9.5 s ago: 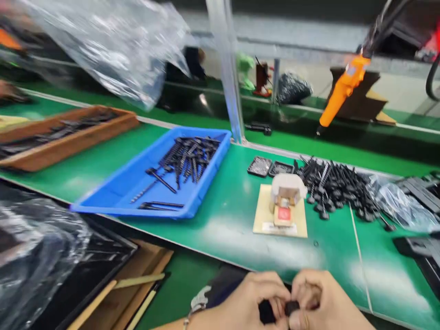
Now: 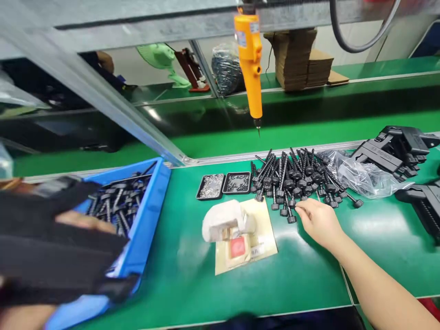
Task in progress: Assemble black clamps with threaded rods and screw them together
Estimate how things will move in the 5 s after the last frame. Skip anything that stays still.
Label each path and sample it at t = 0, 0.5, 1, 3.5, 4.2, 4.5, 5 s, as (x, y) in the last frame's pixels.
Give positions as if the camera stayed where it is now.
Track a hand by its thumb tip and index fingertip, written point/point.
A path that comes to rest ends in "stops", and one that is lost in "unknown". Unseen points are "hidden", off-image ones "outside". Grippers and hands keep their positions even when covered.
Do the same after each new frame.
black plastic clamp: hidden outside (248, 329) outside outside outside outside
right hand: (299, 207)/(294, 211) outside outside/(266, 317) outside outside outside outside

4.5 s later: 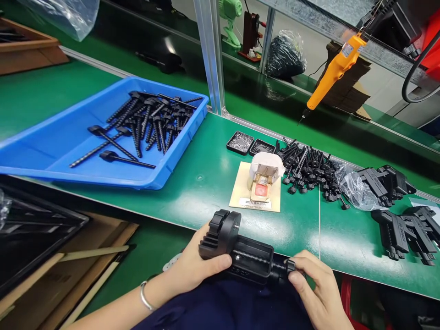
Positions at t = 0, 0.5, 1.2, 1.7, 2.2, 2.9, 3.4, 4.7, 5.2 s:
black plastic clamp: (241, 252) (240, 251) (239, 251) (240, 252) (240, 253) (240, 253) (239, 255) (223, 234) (280, 184)
left hand: (228, 254)/(231, 224) (230, 257)/(232, 221) (230, 256)/(231, 220) (233, 262)/(232, 228) (236, 268)/(234, 234) (235, 267)/(233, 234) (236, 270)/(235, 233) (218, 223)/(224, 208) (227, 196)/(236, 158)
right hand: (289, 277)/(283, 261) (285, 273)/(283, 257) (282, 273)/(278, 258) (279, 271)/(275, 263) (278, 272)/(275, 261) (277, 269)/(273, 265) (278, 271)/(269, 271) (252, 261)/(248, 240) (267, 188)/(304, 142)

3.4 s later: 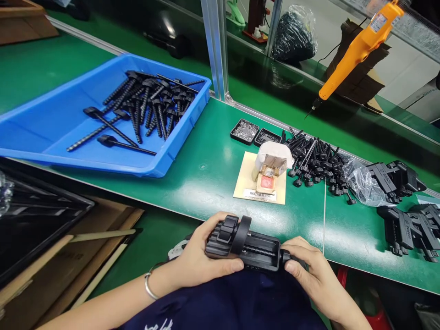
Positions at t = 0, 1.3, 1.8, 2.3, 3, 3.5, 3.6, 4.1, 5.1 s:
black plastic clamp: (244, 246) (228, 225) (293, 176) (280, 167) (293, 176) (284, 176) (285, 176) (285, 181) (287, 180)
left hand: (242, 261)/(240, 224) (223, 213)/(228, 198) (235, 187)/(244, 145) (275, 183)/(287, 149) (283, 196)/(273, 184) (276, 196)/(279, 173) (273, 196)/(280, 172) (272, 191)/(279, 173) (274, 193)/(275, 177)
right hand: (285, 263)/(274, 262) (259, 253)/(255, 232) (277, 179)/(324, 128) (281, 169)/(280, 143) (258, 133)/(259, 137) (241, 131)/(245, 133) (241, 129)/(245, 132) (296, 119)/(297, 130) (262, 136)/(266, 137)

